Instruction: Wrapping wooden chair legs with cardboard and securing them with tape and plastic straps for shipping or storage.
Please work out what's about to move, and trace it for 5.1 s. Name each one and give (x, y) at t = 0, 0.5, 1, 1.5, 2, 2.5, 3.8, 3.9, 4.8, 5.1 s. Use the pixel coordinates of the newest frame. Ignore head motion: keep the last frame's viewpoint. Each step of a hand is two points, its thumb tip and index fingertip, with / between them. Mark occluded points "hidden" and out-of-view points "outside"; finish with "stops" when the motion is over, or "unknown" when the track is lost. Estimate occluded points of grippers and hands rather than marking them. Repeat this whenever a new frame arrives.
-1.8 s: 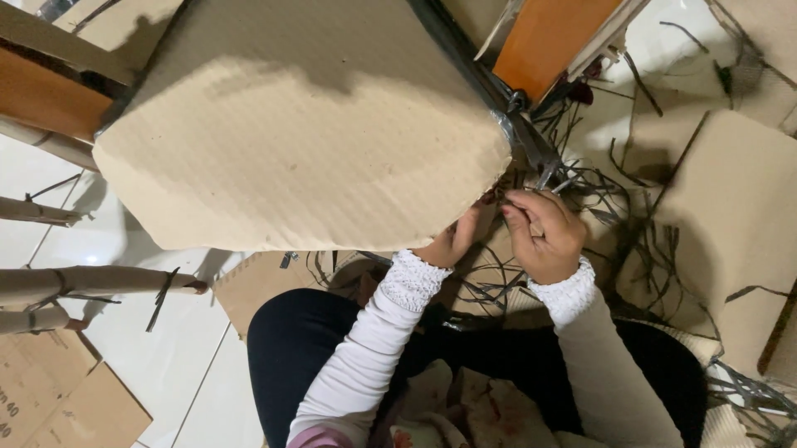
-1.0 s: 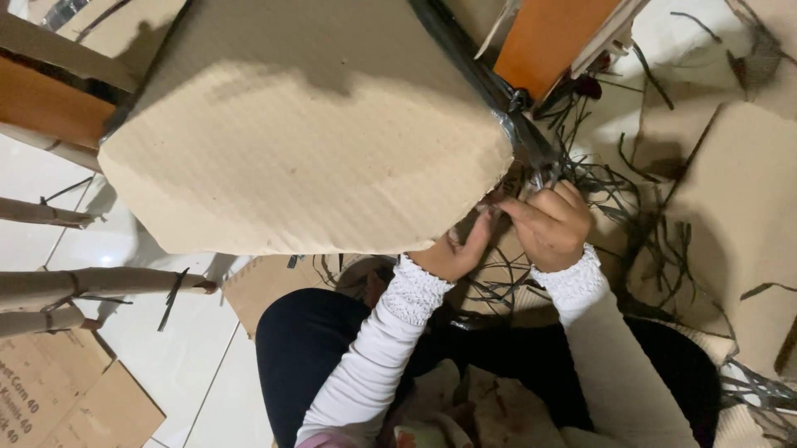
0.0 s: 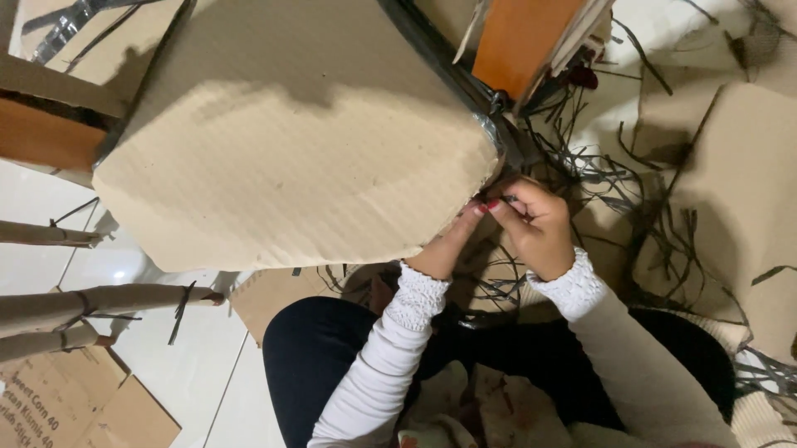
black plastic strap: (488, 202) (482, 202) (491, 195) (473, 195) stops
black plastic strap: hidden hidden hidden (500, 262) (495, 268) (498, 257) (501, 239) (502, 234) (527, 196) (540, 197)
left hand: (477, 206)/(460, 188) (486, 210)/(447, 187) (465, 207)/(447, 198) (430, 301)/(429, 299) (479, 324)/(481, 292) (475, 311)/(478, 285) (471, 232)/(482, 237) (458, 230)/(471, 235) (478, 222)/(463, 235) (488, 230)/(484, 217)
right hand: (488, 205)/(496, 216) (487, 202)/(492, 207) (512, 187)/(517, 185) (525, 276)/(524, 270) (504, 248)/(504, 243) (506, 246)/(509, 245) (527, 239)/(519, 241) (533, 233)/(527, 230) (570, 213)/(575, 205) (577, 207)/(578, 202)

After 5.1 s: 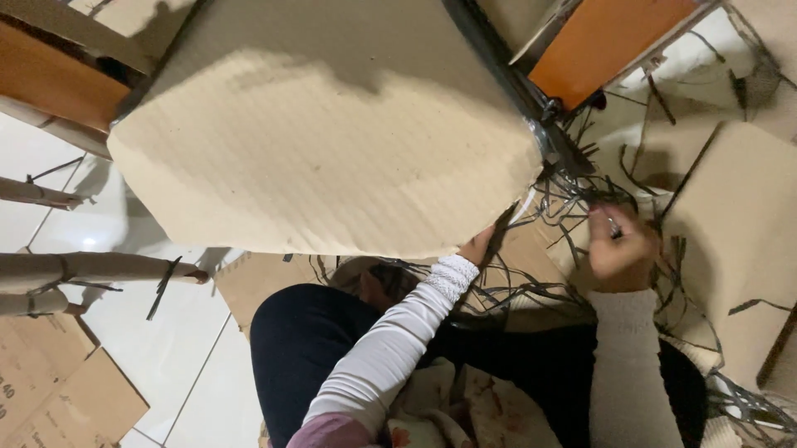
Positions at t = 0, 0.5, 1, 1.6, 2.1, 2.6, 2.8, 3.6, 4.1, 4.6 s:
black plastic strap: (554, 197) (504, 197) (483, 207) (478, 208) (463, 225) (474, 234) (476, 234) (460, 228) (450, 220) (456, 228)
left hand: (495, 225)/(492, 212) (495, 215)/(479, 218) (427, 196)/(430, 181) (431, 186)/(433, 178) (441, 224)/(448, 229) (470, 235)/(475, 230) (469, 229)/(480, 227) (451, 234)/(461, 233) (446, 213)/(442, 208) (460, 237)/(456, 237)
right hand: (595, 212)/(597, 206) (513, 191)/(515, 188) (501, 194)/(494, 208) (498, 195)/(498, 191) (479, 239)/(474, 230) (473, 256)/(464, 250) (474, 254)/(465, 251) (464, 237)/(464, 236) (457, 233)/(450, 232) (462, 234)/(452, 234)

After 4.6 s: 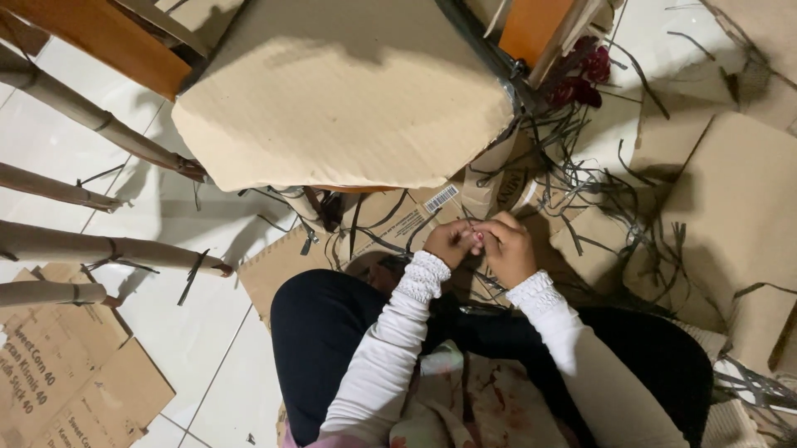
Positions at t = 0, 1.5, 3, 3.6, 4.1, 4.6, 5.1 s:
black plastic strap: (477, 227) (501, 215) (480, 210) (477, 209) (473, 210) (476, 213) (481, 211)
left hand: (481, 237)/(478, 238) (489, 221)/(493, 214) (469, 208)/(465, 207) (472, 215)/(449, 199) (472, 219)/(448, 206) (469, 223)/(440, 215) (460, 216)/(436, 219)
right hand: (482, 230)/(474, 230) (502, 226)/(503, 218) (493, 217)/(483, 213) (486, 212)/(483, 212) (480, 221)/(480, 214) (481, 224)/(485, 215) (496, 211)/(506, 199)

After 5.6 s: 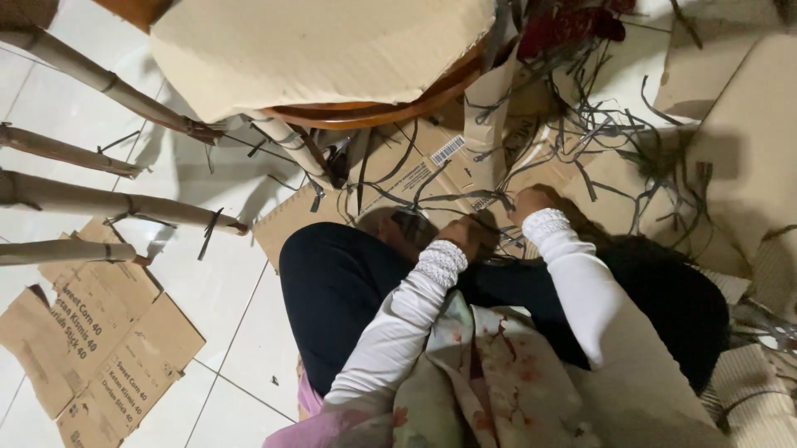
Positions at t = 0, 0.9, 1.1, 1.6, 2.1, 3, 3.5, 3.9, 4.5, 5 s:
wooden chair wrapped in cardboard: (330, 19) (330, 19) (330, 19) outside outside outside outside (416, 7) (404, 15) (345, 46)
black plastic strap: (467, 198) (466, 188) (466, 196) (456, 181) (444, 188) (430, 197) (423, 202) (419, 203) (407, 217) (415, 229)
left hand: (487, 242)/(488, 232) (444, 186)/(442, 170) (440, 184)/(448, 171) (454, 180)/(452, 169) (496, 175)/(477, 153) (486, 195)/(475, 186) (482, 206)/(471, 189) (475, 210)/(451, 191) (483, 201)/(452, 184) (432, 240)/(413, 229)
right hand: (516, 210)/(523, 211) (501, 223)/(502, 203) (497, 231)/(499, 211) (480, 170)/(503, 119) (468, 169)/(486, 143) (467, 200)/(479, 172) (460, 199)/(475, 166) (475, 221)/(474, 187) (473, 205)/(480, 190) (428, 236)/(430, 224)

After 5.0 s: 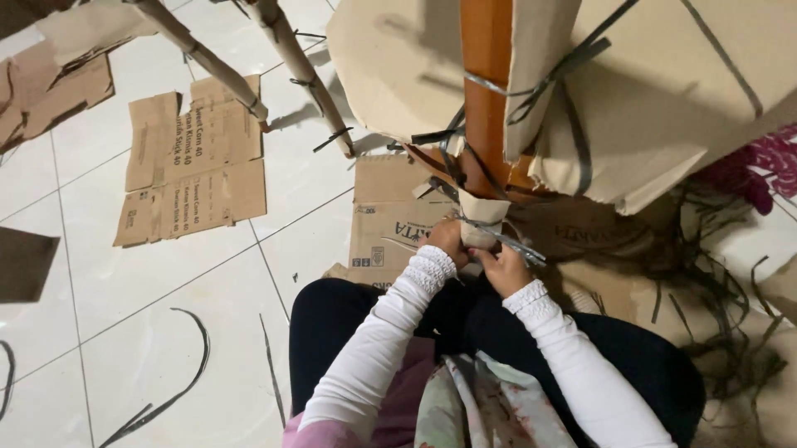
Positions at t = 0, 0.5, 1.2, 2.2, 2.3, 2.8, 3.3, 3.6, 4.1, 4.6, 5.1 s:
wooden chair wrapped in cardboard: (529, 81) (503, 142) stops
black plastic strap: (465, 238) (463, 250) (434, 272) (443, 254) (453, 261) (482, 259) (467, 251) (466, 256) (458, 264) (465, 265) (464, 270)
left hand: (472, 255)/(463, 237) (460, 262)/(450, 234) (418, 257)/(426, 254) (389, 219)/(411, 221) (403, 231)/(421, 234) (446, 272)/(444, 244) (435, 254)/(435, 236) (438, 250)/(438, 223) (427, 246)/(421, 224) (437, 243)/(441, 243) (453, 284)/(451, 280)
right hand: (471, 250)/(479, 242) (479, 257)/(497, 246) (455, 296)/(453, 279) (479, 271)/(478, 273) (497, 283)/(499, 279) (561, 257)/(559, 255) (511, 237)/(510, 230) (505, 228)/(502, 227) (498, 241)/(496, 244) (495, 254)/(499, 254) (484, 280)/(483, 279)

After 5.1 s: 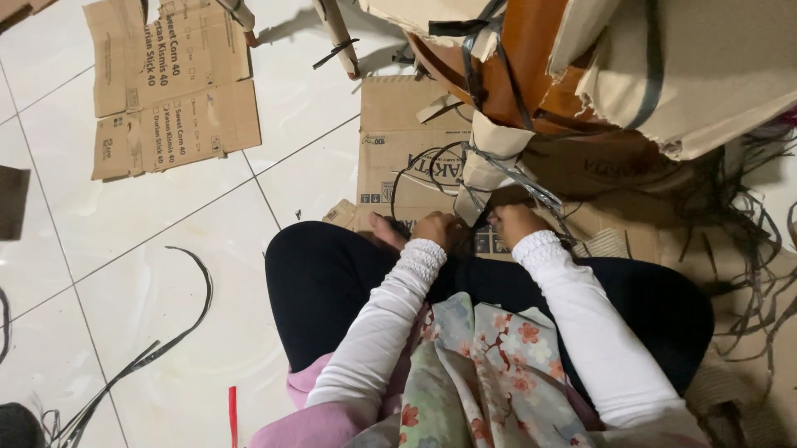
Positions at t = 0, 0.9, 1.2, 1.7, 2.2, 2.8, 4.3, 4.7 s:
black plastic strap: (473, 212) (480, 211) (471, 208) (460, 209) (461, 218) (466, 208) (454, 209) (454, 202)
left hand: (461, 227)/(457, 222) (476, 219)/(479, 214) (467, 211)/(464, 207) (450, 203)/(442, 205) (437, 210)/(444, 211) (432, 183)/(436, 178) (456, 216)/(457, 211) (453, 202)/(449, 207)
right hand: (496, 222)/(494, 221) (480, 230)/(483, 214) (476, 221)/(472, 219) (473, 226)/(469, 226) (470, 226)/(470, 220) (486, 234)/(483, 240) (450, 220)/(443, 209) (450, 217)/(452, 217)

